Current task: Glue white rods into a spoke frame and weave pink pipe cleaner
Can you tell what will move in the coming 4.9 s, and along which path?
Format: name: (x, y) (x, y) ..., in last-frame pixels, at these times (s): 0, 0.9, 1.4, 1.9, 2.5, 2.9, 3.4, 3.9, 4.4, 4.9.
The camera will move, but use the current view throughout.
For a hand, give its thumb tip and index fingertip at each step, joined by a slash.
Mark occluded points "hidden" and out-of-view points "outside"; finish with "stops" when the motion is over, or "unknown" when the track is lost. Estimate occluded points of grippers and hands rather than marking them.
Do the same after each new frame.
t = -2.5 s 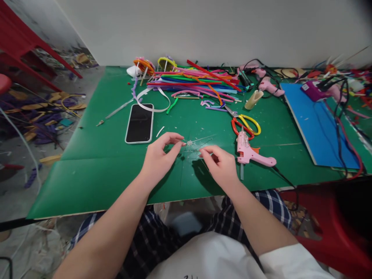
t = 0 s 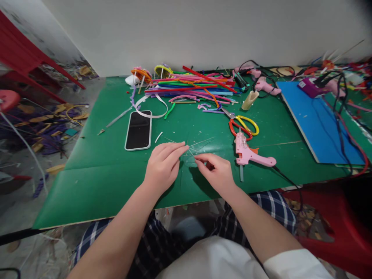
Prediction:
left hand: (176, 157)/(190, 147) (176, 156)/(189, 148) (178, 159)/(192, 150) (183, 162)/(191, 157) (184, 161)/(194, 150) (184, 161)/(193, 151) (185, 162)/(193, 150) (183, 161)/(192, 145) (184, 161)/(193, 150) (183, 160)/(193, 146)

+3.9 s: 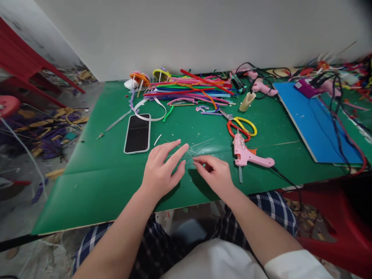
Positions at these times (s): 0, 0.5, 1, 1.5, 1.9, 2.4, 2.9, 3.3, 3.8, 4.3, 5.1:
white rod spoke frame: (188, 149) (188, 150) (187, 149) (187, 149) (185, 150) (184, 150) (180, 150) (185, 145) hidden (164, 146) (166, 144)
left hand: (181, 163)/(190, 148) (183, 163)/(191, 152) (181, 163)/(191, 148) (181, 163)/(190, 148) (168, 159)/(181, 148) (167, 160)/(180, 147) (169, 158)/(175, 147) (146, 174)/(148, 151) (109, 158)/(122, 137) (156, 165)/(162, 131) (162, 145)/(164, 140)
right hand: (196, 164)/(192, 160) (196, 164)/(192, 161) (195, 164)/(192, 161) (195, 164)/(192, 161) (195, 164)/(192, 161) (203, 156)/(199, 151) (190, 156)/(184, 148) (194, 148)/(186, 142) unknown

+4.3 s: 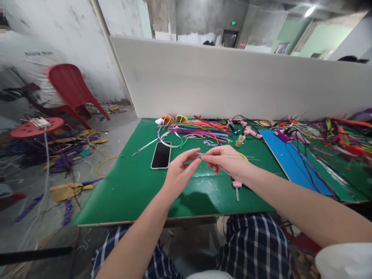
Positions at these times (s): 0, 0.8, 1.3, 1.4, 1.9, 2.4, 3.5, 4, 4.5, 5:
white rod spoke frame: (201, 156) (194, 159) (198, 163) (199, 163) (199, 164) (199, 166) (201, 170) (202, 171) (198, 162) (199, 165)
left hand: (198, 162)/(199, 150) (193, 159)/(193, 157) (198, 164)/(197, 162) (199, 165)/(197, 162) (199, 166)/(197, 164) (200, 167)/(197, 165) (200, 173)/(199, 170) (201, 174)/(199, 171) (198, 164)/(196, 160) (199, 166)/(198, 163)
right hand: (202, 157)/(203, 162) (205, 156)/(201, 156) (206, 168)/(200, 160) (206, 169)/(200, 162) (207, 171)/(200, 164) (206, 171)/(201, 166) (211, 175)/(202, 171) (211, 174)/(202, 172) (203, 167)/(198, 159) (199, 167)/(199, 166)

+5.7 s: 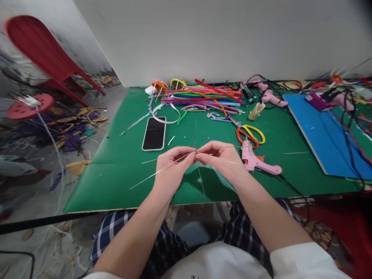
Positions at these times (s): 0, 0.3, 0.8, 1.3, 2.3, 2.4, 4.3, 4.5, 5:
white rod spoke frame: (196, 152) (196, 150) (194, 152) (199, 154) (199, 160) (199, 160) (191, 155) (192, 157) (191, 159)
pink hot glue gun: (251, 160) (251, 160) (251, 160) (251, 160) (251, 160) (251, 160) hidden (288, 235) (242, 217)
left hand: (197, 153)/(196, 151) (196, 153)/(195, 149) (195, 152)/(193, 152) (200, 157)/(199, 153) (198, 161)/(198, 159) (199, 161)/(198, 160) (188, 154)/(186, 154) (190, 159)/(188, 158) (190, 162)/(190, 161)
right hand: (196, 156)/(197, 154) (198, 156)/(196, 150) (201, 169)/(195, 150) (210, 166)/(199, 153) (207, 165)/(198, 163) (207, 164)/(198, 163) unknown

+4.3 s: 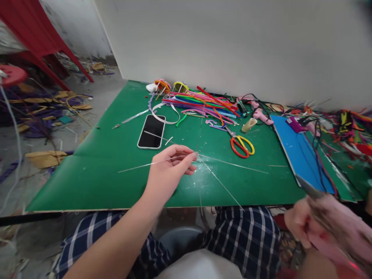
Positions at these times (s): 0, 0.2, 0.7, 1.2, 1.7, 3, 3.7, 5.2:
pink hot glue gun: hidden (281, 235) (241, 219) stops
left hand: (198, 155)/(194, 155) (201, 159)/(197, 158) (200, 163)/(199, 162) stops

